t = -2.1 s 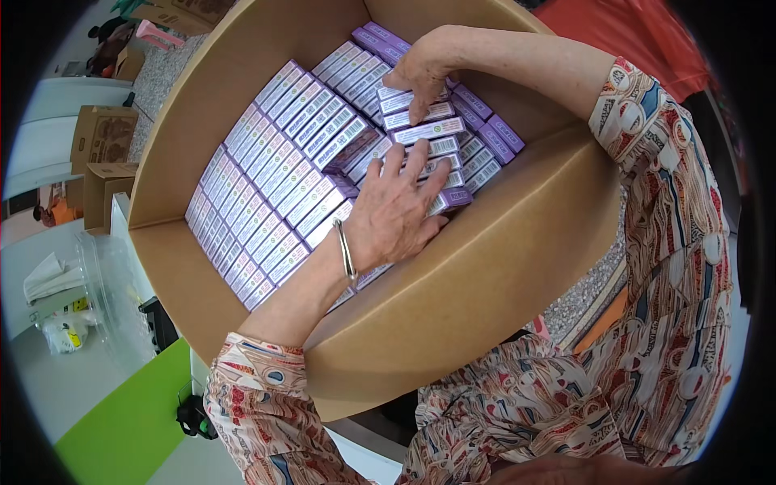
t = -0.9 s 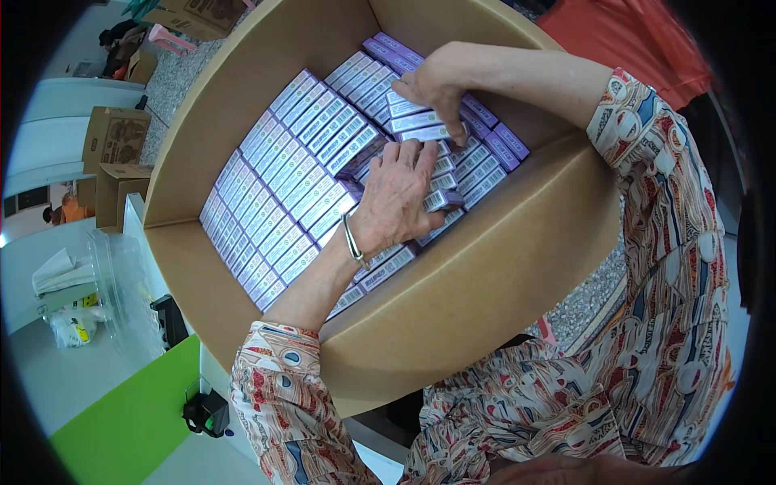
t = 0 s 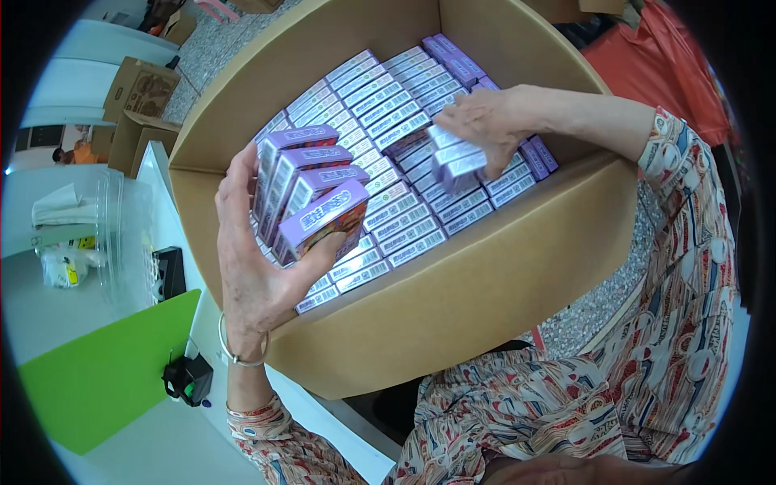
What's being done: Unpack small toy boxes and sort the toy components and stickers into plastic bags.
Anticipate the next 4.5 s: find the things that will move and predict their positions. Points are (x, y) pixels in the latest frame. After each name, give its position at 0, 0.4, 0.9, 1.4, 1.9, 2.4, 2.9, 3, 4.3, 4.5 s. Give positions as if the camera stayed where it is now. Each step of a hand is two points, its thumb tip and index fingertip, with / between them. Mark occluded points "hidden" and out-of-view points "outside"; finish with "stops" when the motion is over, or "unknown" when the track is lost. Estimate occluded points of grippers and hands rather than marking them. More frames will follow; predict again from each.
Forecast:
bunch of purple toy boxes: (309, 194) (344, 184) (339, 183) (319, 176) (316, 179) (350, 178) (416, 179) (456, 166) (470, 190) (470, 192)
bunch of purple toy boxes: (458, 155) (424, 162) (417, 163) (411, 155) (427, 161) (424, 151) stops
left hand: (329, 235)/(253, 145) (369, 228)/(297, 134) (363, 222)/(290, 140) (340, 199)/(279, 141) (332, 195)/(270, 146) (366, 206)/(306, 142) (423, 223)/(379, 136) (464, 201)/(424, 119) (448, 234)/(456, 188) (438, 228)/(450, 194)
right hand: (499, 170)/(460, 126) (462, 177)/(410, 116) (436, 200)/(421, 105) (421, 197)/(409, 100) (409, 112)/(446, 119) (394, 94)/(408, 105) (408, 96)/(415, 138) (415, 89)/(411, 150) (415, 87)/(427, 150) (405, 96)/(431, 134)

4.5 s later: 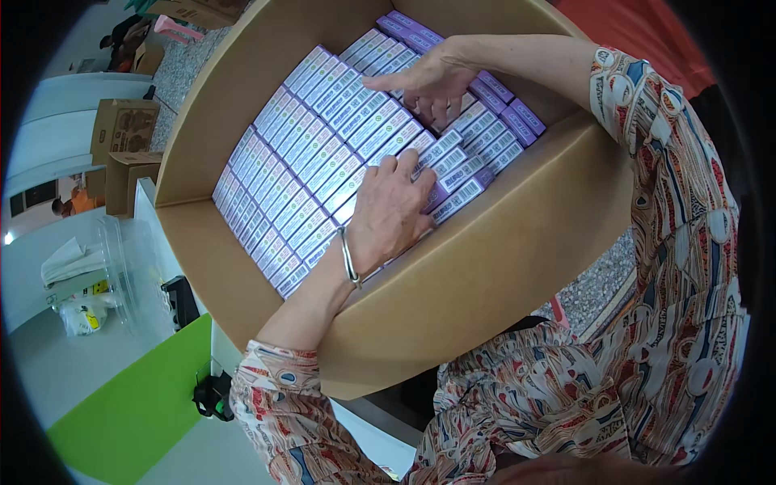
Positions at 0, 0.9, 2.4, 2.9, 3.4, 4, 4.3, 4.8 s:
left hand: (423, 217)/(429, 179) (432, 203)/(424, 200) (453, 195)/(459, 135) (335, 445)/(307, 429) outside (461, 465)/(451, 484) (457, 475)/(454, 478) outside
right hand: (361, 86)/(405, 116) (445, 129)/(472, 125) (445, 126)/(459, 141) (408, 62)/(418, 59) (323, 450)/(306, 437) (454, 469)/(445, 465) (458, 471)/(447, 466) outside/(441, 477)

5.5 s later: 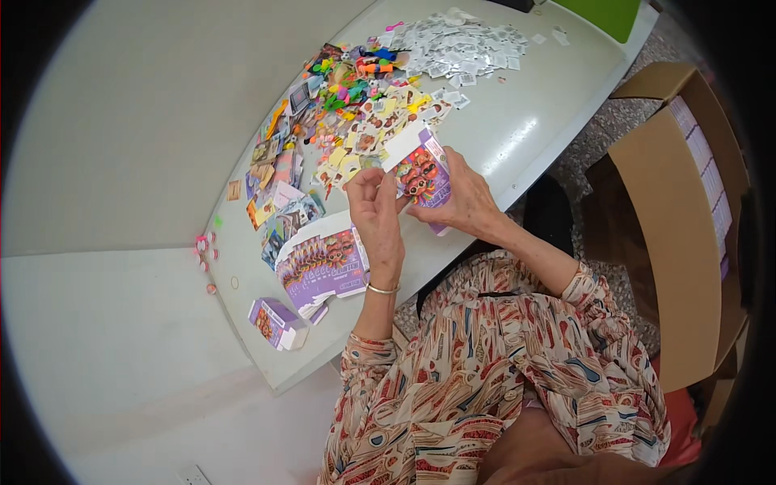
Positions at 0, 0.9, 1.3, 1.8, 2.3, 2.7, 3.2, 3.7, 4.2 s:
purple doll-print toy box: (421, 177) (473, 207) (474, 198) (474, 205) (481, 207) (487, 180) (467, 176) (455, 182) (454, 187)
small white sachet: hidden hidden hidden hidden hidden hidden (378, 205) (359, 182) (416, 182)
left hand: (387, 175)/(381, 172) (449, 224)/(441, 174) (453, 201)/(436, 168) (438, 194)/(441, 184) (443, 201)/(446, 189) (404, 202)/(396, 190) (374, 212)/(371, 203) (362, 194)/(362, 190) (415, 188)/(411, 179)
right hand: (415, 212)/(446, 146) (470, 242)/(467, 208) (470, 229)/(469, 197) (473, 236)/(473, 203) (489, 229)/(480, 171) (478, 211)/(484, 160) (480, 208)/(481, 154) (474, 212)/(469, 161) (471, 215)/(465, 166)

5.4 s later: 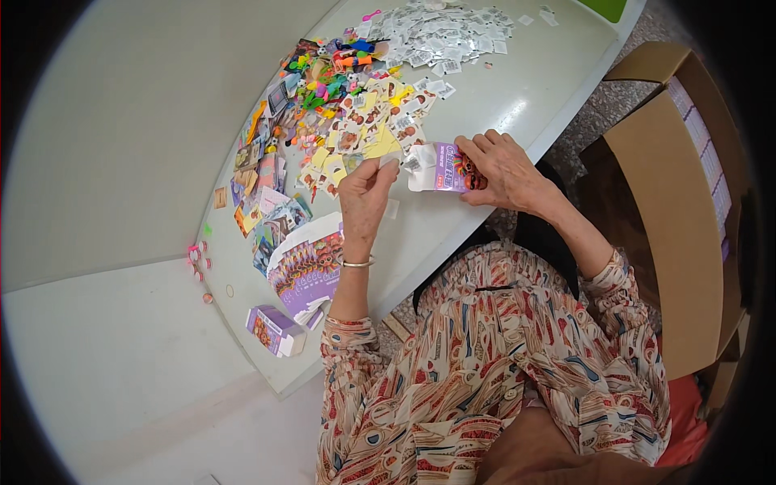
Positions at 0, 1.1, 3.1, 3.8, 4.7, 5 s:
purple doll-print toy box: (451, 167) (442, 169) (451, 150) (450, 154) (447, 156) (447, 145)
thin light-blue loop: hidden (363, 170) (420, 151) hidden hidden hidden
cartoon doll sticker: hidden hidden (368, 143) (420, 151) hidden hidden
left hand: (392, 163)/(397, 165) (360, 180)/(349, 178) (382, 153)/(375, 150) (402, 146)/(401, 138) (421, 155)/(415, 131) (366, 161)/(363, 142)
right hand: (472, 194)/(463, 145) (430, 163)/(433, 139) (461, 177)/(460, 126) (457, 181)/(455, 128) (453, 182)/(455, 127) (448, 173)/(463, 115)

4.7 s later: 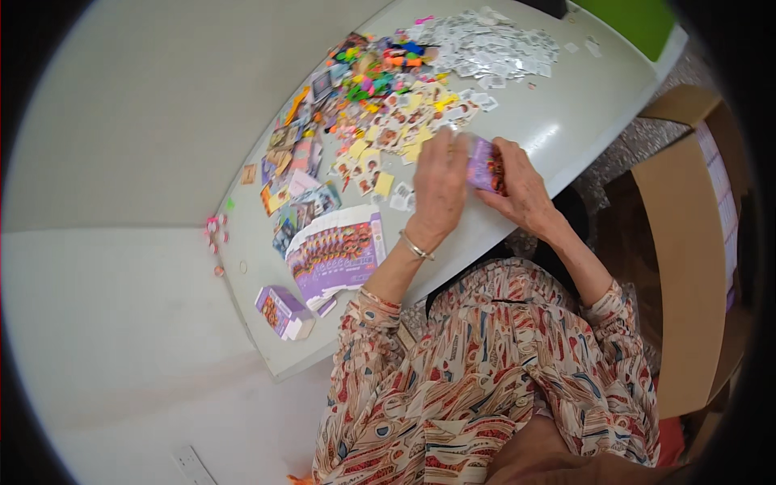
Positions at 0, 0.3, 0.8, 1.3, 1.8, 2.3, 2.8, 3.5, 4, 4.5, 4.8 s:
purple doll-print toy box: (484, 165) (486, 154) (476, 168) (469, 162) (474, 162) (507, 143) (508, 139) (516, 145) stops
dark green picture card: hidden hidden (328, 199) (378, 122) (464, 150) (502, 134) (499, 127) (512, 129) stops
small yellow plastic toy: hidden hidden (445, 103) (445, 103) (445, 103) (442, 80) (461, 71) hidden hidden hidden hidden
left hand: (460, 160)/(459, 135) (406, 156)/(406, 138) (333, 190)/(329, 174) (346, 134)/(339, 123) (445, 171)/(447, 158) (451, 98)/(447, 95) (460, 76)/(456, 74) (498, 131)/(504, 121) (507, 141)/(506, 136) (505, 138)/(504, 133) (505, 134)/(502, 134)
right hand: (486, 191)/(496, 138) (483, 181)/(505, 128) (473, 193)/(486, 144) (469, 187)/(485, 136) (471, 185)/(491, 139) (492, 163)/(530, 128) (491, 163)/(532, 119) (495, 167)/(528, 116) stops

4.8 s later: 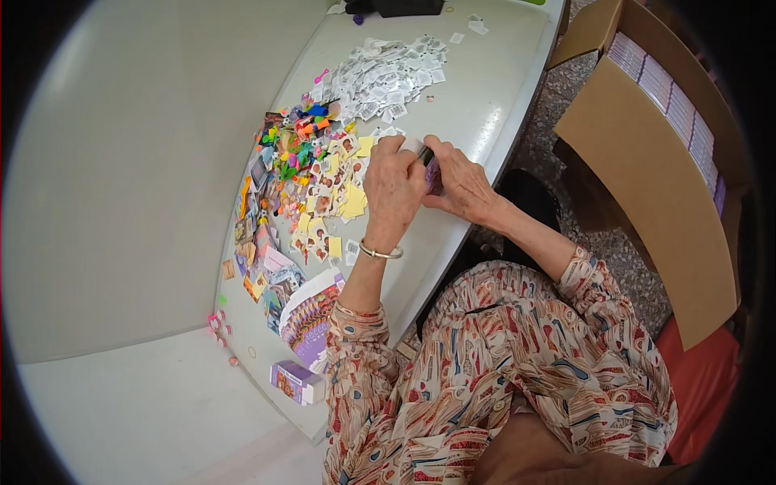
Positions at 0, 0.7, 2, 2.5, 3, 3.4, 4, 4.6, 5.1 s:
purple doll-print toy box: (429, 170) (432, 169) (432, 168) (430, 173) (438, 175) (442, 128) stops
purple doll-print toy box: (323, 309) (323, 309) (323, 309) (323, 309) (323, 309) (323, 309) (340, 276) (384, 234) (409, 244)
left hand: (414, 161)/(413, 162) (415, 168)/(415, 166) (425, 175)/(419, 157) (410, 167)/(408, 156) (441, 190)/(422, 161) (358, 269)/(326, 243) (344, 252)/(336, 256) (380, 239)/(367, 218) (410, 250)/(390, 204)
right hand: (426, 198)/(428, 138) (428, 199)/(432, 138) (427, 195)/(432, 141) (428, 195)/(430, 142) (429, 197)/(424, 146) (432, 133)/(429, 82) (372, 297)/(362, 234) (408, 257)/(401, 214) (433, 267)/(416, 233)

